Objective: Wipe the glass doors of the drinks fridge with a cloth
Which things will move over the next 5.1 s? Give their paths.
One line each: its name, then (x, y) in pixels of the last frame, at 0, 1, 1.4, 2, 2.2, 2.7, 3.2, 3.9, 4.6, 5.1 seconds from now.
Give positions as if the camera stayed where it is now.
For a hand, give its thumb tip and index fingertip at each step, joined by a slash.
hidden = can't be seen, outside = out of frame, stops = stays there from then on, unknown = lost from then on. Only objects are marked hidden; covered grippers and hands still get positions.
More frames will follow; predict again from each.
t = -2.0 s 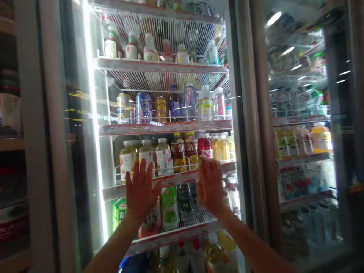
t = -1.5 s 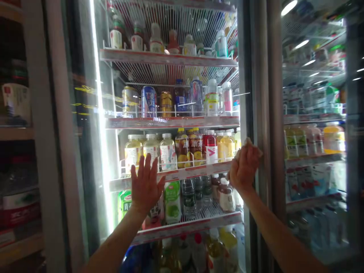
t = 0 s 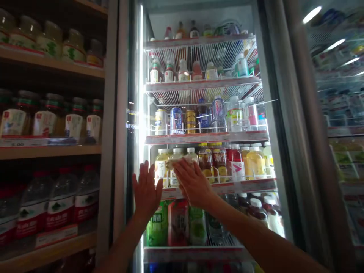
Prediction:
small beige cloth: (179, 162) (165, 118) (222, 98) (265, 98) (201, 109) (238, 104) (253, 113) (242, 117) (227, 130) (242, 126)
left hand: (160, 179)/(153, 164) (140, 161)/(133, 144) (160, 127)/(150, 115) (164, 127)/(153, 115) (179, 130)/(171, 116) (181, 131)/(173, 117) (181, 132)/(174, 117) (186, 138)/(175, 124) (185, 142)/(176, 125) (186, 151)/(179, 134)
right hand: (180, 184)/(173, 169) (158, 137)/(154, 123) (211, 117)/(214, 102) (248, 109)/(255, 96) (199, 127)/(196, 111) (226, 124)/(228, 109) (236, 127)/(242, 111) (232, 136)/(237, 118) (219, 149)/(221, 131) (228, 144)/(233, 126)

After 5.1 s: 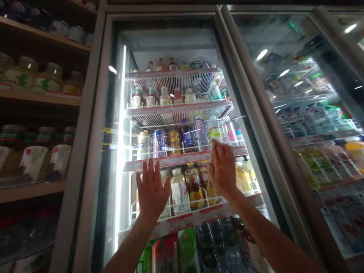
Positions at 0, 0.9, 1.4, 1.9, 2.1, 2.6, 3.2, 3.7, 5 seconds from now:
small beige cloth: (220, 146) (229, 156) (208, 171) (201, 181) (213, 179) (219, 194) (199, 217) (216, 203) (178, 223)
right hand: (210, 164)/(212, 146) (224, 176)/(224, 158) (206, 192)/(204, 174) (195, 208)/(193, 187) (212, 201)/(209, 182) (217, 219)/(215, 199) (200, 249)/(194, 226) (219, 240)/(224, 215) (242, 220)/(240, 200)

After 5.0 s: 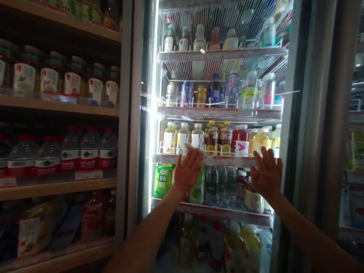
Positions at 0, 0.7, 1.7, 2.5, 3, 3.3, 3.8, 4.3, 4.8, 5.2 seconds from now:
small beige cloth: (195, 155) (151, 149) (213, 132) (212, 119) (220, 159) (153, 159) (168, 168) (210, 192) (179, 164) (150, 145)
left hand: (199, 169)/(201, 155) (166, 159)/(157, 146) (222, 153)/(224, 136) (221, 139)/(223, 124) (224, 179)/(230, 166) (168, 170)/(159, 158) (174, 184)/(174, 171) (209, 212)/(218, 203) (187, 177)/(186, 164) (165, 158)/(158, 144)
right hand: (249, 167)/(254, 152) (244, 165)/(251, 150) (242, 160)/(247, 144) (270, 157)/(279, 140) (255, 166)/(262, 150) (241, 172)/(247, 156) (229, 176)/(234, 162) (222, 187)/(224, 173) (226, 185)/(229, 171) (243, 175)/(249, 160)

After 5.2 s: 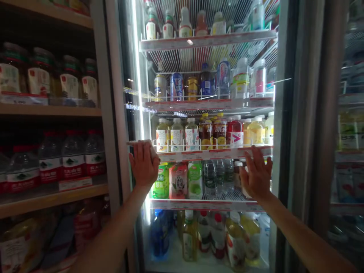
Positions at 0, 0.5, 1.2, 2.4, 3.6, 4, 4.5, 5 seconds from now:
small beige cloth: (140, 145) (183, 132) (168, 117) (206, 107) (175, 160) (144, 160) (211, 137) (258, 200)
left hand: (158, 157)/(149, 143) (194, 149)/(194, 134) (181, 134)/(178, 118) (215, 124)/(216, 109) (185, 176)/(184, 162) (159, 169)/(149, 156) (216, 156)/(219, 141) (256, 215)/(267, 209)
right hand: (240, 166)/(245, 150) (227, 151)/(229, 134) (235, 140)/(239, 123) (237, 142)/(242, 125) (234, 161)/(239, 146) (251, 160)/(256, 143) (274, 164)/(283, 146) (281, 177)/(289, 160)

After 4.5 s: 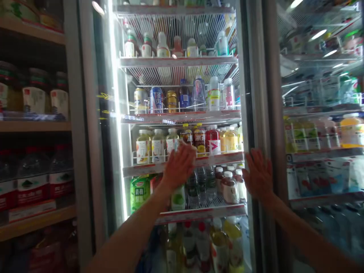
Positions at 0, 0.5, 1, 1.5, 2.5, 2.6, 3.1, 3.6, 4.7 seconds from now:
small beige cloth: (187, 148) (234, 205) (235, 169) (251, 167) (132, 169) (124, 170) (118, 162) (142, 139) (174, 138)
left hand: (193, 166)/(195, 152) (232, 221)/(242, 212) (234, 190)/(242, 179) (249, 188)/(259, 180) (143, 187)/(146, 175) (137, 185)/(135, 171) (133, 174)/(126, 160) (154, 159)/(153, 144) (184, 156)/(184, 141)
right hand: (243, 169)/(247, 154) (249, 182)/(252, 166) (251, 185)/(252, 170) unknown

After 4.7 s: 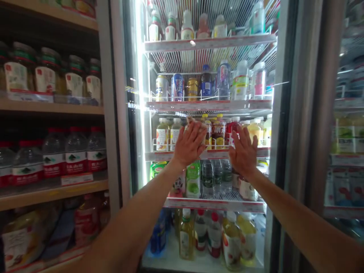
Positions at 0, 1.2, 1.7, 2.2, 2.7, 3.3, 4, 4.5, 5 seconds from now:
small beige cloth: (196, 125) (204, 119) (207, 112) (178, 99) (162, 92) (166, 92) (189, 101) (194, 93) (215, 100)
left hand: (205, 144)/(206, 130) (209, 138)/(213, 125) (214, 132)/(218, 119) (191, 116)/(188, 100) (179, 107)/(174, 93) (183, 109)/(179, 94) (198, 116)/(197, 102) (161, 130)/(152, 116) (165, 132)/(153, 117)
right hand: (229, 146)/(234, 129) (237, 142)/(242, 125) (233, 138)/(236, 121) (223, 132)/(223, 116) (221, 126)/(222, 111) (214, 122)/(215, 105) (197, 122)/(193, 103) (192, 111)/(191, 95) (210, 120)/(211, 103)

